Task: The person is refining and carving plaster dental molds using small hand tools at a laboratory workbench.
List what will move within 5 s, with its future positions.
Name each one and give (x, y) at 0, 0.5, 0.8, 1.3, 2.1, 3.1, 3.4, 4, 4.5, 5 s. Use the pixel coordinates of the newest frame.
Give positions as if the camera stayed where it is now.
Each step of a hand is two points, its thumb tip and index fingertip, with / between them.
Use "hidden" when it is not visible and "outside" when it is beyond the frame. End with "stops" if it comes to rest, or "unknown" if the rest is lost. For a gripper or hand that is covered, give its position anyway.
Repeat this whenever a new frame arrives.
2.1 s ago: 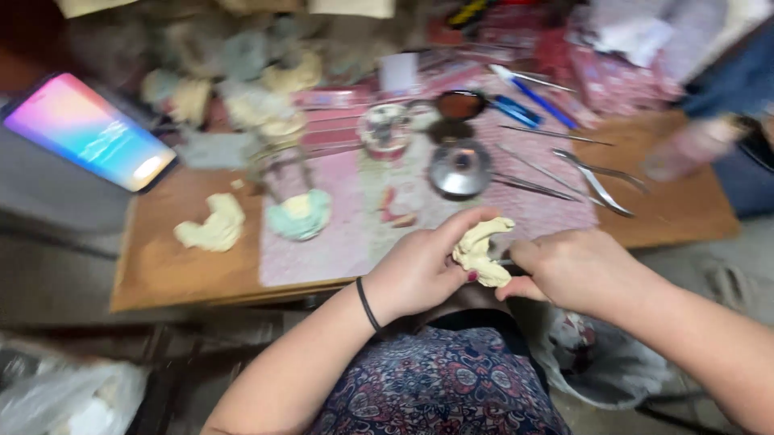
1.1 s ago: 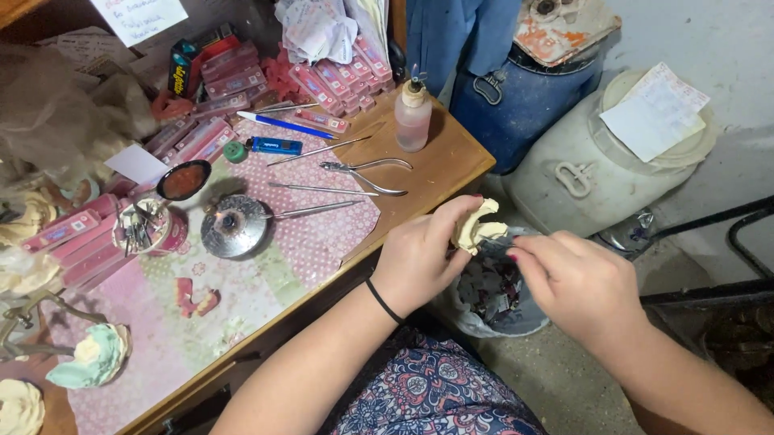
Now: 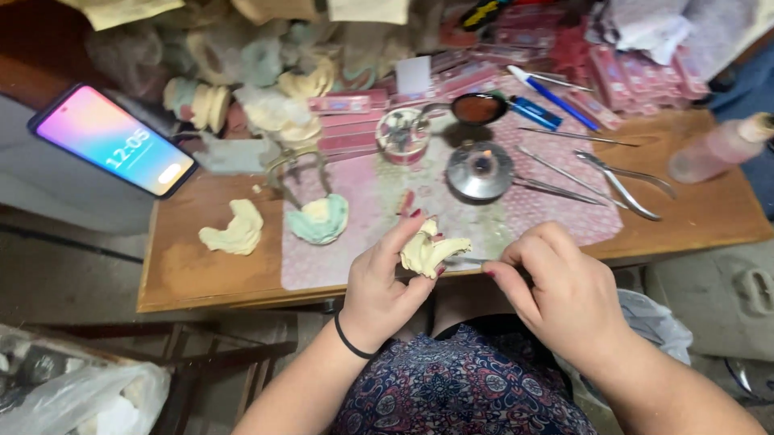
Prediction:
yellow plaster dental mold: (427, 250) (389, 246) stops
flat metal carving knife: (469, 261) (402, 250) (397, 249) (395, 247) (395, 241) (397, 248) stops
left hand: (431, 271)/(419, 220) (382, 260)/(383, 220) (379, 258)/(385, 216) (379, 260)/(382, 214) (380, 262)/(384, 216) stops
right hand: (491, 267)/(511, 265) (428, 258)/(463, 254) (424, 254)/(451, 260) (420, 249)/(449, 259) (422, 245)/(451, 255) (421, 251)/(449, 260) (422, 249)/(450, 259) (424, 250)/(451, 261) (419, 252)/(447, 262) (418, 249)/(447, 259)

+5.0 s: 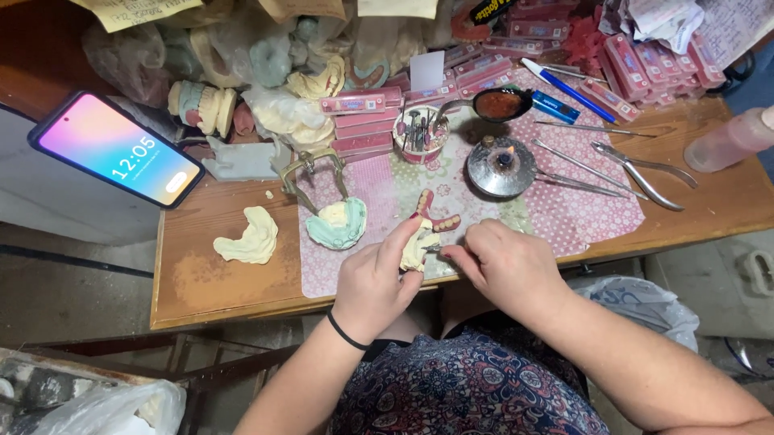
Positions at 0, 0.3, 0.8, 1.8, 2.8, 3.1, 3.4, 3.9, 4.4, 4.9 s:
yellow plaster dental mold: (417, 247) (419, 247) (438, 256) outside (709, 290) (444, 246) (335, 283) (249, 352) (271, 318) (335, 262)
flat metal carving knife: (434, 249) (435, 249) (455, 258) outside (747, 280) (592, 221) (562, 200) (584, 209) stops
pink partial denture: (434, 215) (434, 215) (434, 215) (434, 215) (434, 215) (434, 215) (434, 215) (434, 215) (434, 215) (425, 201)
left hand: (407, 265)/(416, 220) (406, 265)/(417, 218) (433, 272)/(436, 228) outside (659, 298)/(733, 260) (468, 276)/(417, 208) (360, 313)/(300, 250) (277, 376)/(197, 320) (296, 345)/(226, 282) (350, 292)/(295, 225)
right hand: (447, 248)/(478, 258) (451, 249)/(481, 260) (472, 257)/(505, 268) outside (764, 305)/(755, 301) (617, 232)/(611, 216) (597, 226)/(573, 208) (365, 339)/(365, 277) (342, 400)/(305, 368) (442, 221)/(438, 208)

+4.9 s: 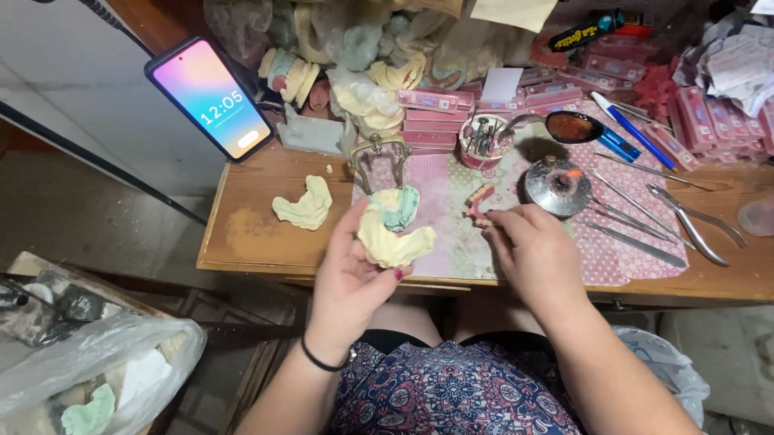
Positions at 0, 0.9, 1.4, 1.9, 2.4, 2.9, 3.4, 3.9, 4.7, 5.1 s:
yellow plaster dental mold: (392, 243) (412, 241) (445, 251) (454, 250) (448, 251) (448, 251) (455, 264) (455, 267) (468, 271) (470, 247)
pink partial denture: (478, 208) (415, 240) (457, 258) (457, 260) (448, 263) (450, 253) (460, 253) (456, 257) (473, 260) (469, 239)
left hand: (400, 273)/(362, 201) (430, 262)/(406, 206) (434, 273)/(435, 241) (433, 264)/(435, 235) (428, 261)/(430, 230) (435, 245)/(407, 190) (441, 264)/(438, 252) (431, 263)/(440, 251) (444, 263)/(446, 245) (446, 255)/(447, 239)
right hand: (491, 229)/(489, 217) (458, 243)/(444, 244) (469, 262)/(460, 236) (473, 271)/(477, 240) (465, 280)/(475, 247) (471, 231)/(468, 206) (470, 231)/(463, 218) (473, 268)/(473, 239) (476, 278)/(483, 246) (458, 287)/(486, 198)

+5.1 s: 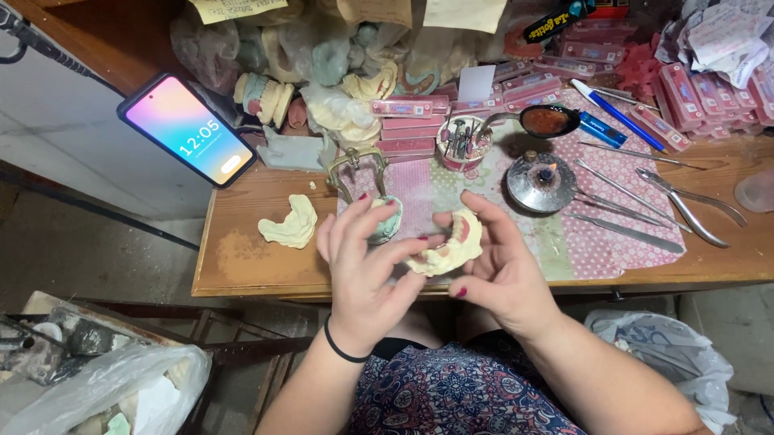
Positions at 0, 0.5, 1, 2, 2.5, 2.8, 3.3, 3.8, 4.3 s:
yellow plaster dental mold: (451, 250) (454, 246) (458, 243) (482, 283) (444, 251) (447, 253) (450, 249) (444, 246) (438, 236)
flat metal carving knife: (629, 233) (629, 233) (629, 233) (629, 233) (590, 224) (586, 232) (508, 259) (482, 250) (521, 241)
pink partial denture: (450, 242) (445, 244) (437, 230) (431, 222) stops
left hand: (428, 261)/(426, 245) (434, 270)/(437, 255) (429, 257)/(432, 244) (470, 347)/(440, 213) (464, 295)/(427, 209) (472, 304)/(426, 210) (473, 291)/(437, 212) (469, 288)/(430, 211) (456, 280)/(411, 190)
right hand: (442, 293)/(464, 199) (456, 276)/(448, 201) (461, 273)/(463, 197) (514, 301)/(477, 221) (603, 240)/(602, 228) (631, 269)/(617, 239) (532, 276)/(521, 254) (509, 270)/(499, 252) (538, 252)/(527, 240)

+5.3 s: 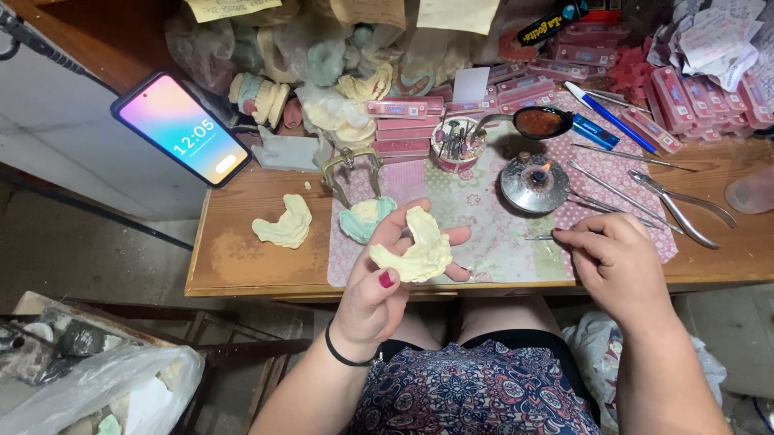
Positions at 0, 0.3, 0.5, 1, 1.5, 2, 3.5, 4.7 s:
yellow plaster dental mold: (418, 253) (388, 279) (344, 331) outside (136, 410) (115, 395) (109, 420) (109, 420)
flat metal carving knife: (545, 237) (586, 238) stops
green dental mold on metal hinge: (109, 427) (109, 427) (109, 427) (109, 427) (109, 427) (106, 427) outside (221, 287)
left hand: (400, 275)/(425, 206) (350, 286)/(407, 240) (299, 335)/(364, 291) outside outside outside outside (222, 311)/(195, 294)
right hand: (576, 243)/(559, 235) (466, 297)/(472, 239) (377, 339)/(344, 300) outside (134, 421)/(131, 405) (134, 404)/(117, 396) outside (295, 354)/(274, 346)

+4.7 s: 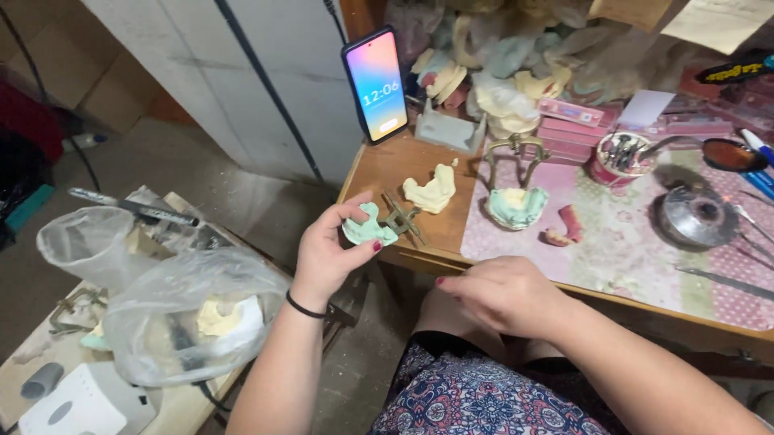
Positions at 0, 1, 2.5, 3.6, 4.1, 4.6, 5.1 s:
green dental mold on metal hinge: (373, 227) (366, 201) stops
yellow plaster dental mold: (431, 191) (450, 167) (432, 152) stops
white paper slip: (246, 321) (246, 321) (253, 316) (242, 331) (247, 330) (237, 345) (256, 351)
left hand: (382, 245)/(363, 224) (440, 187)/(447, 156) (255, 340)/(247, 329) (234, 361)/(215, 336) (231, 360)/(220, 341) (231, 359)/(201, 330) (237, 358)/(229, 377)
right hand: (460, 297)/(439, 285) (512, 255)/(496, 249) (267, 327)/(237, 307) (255, 333)/(252, 325) (259, 321)/(257, 316) (231, 318)/(225, 325) (262, 321)/(256, 333)

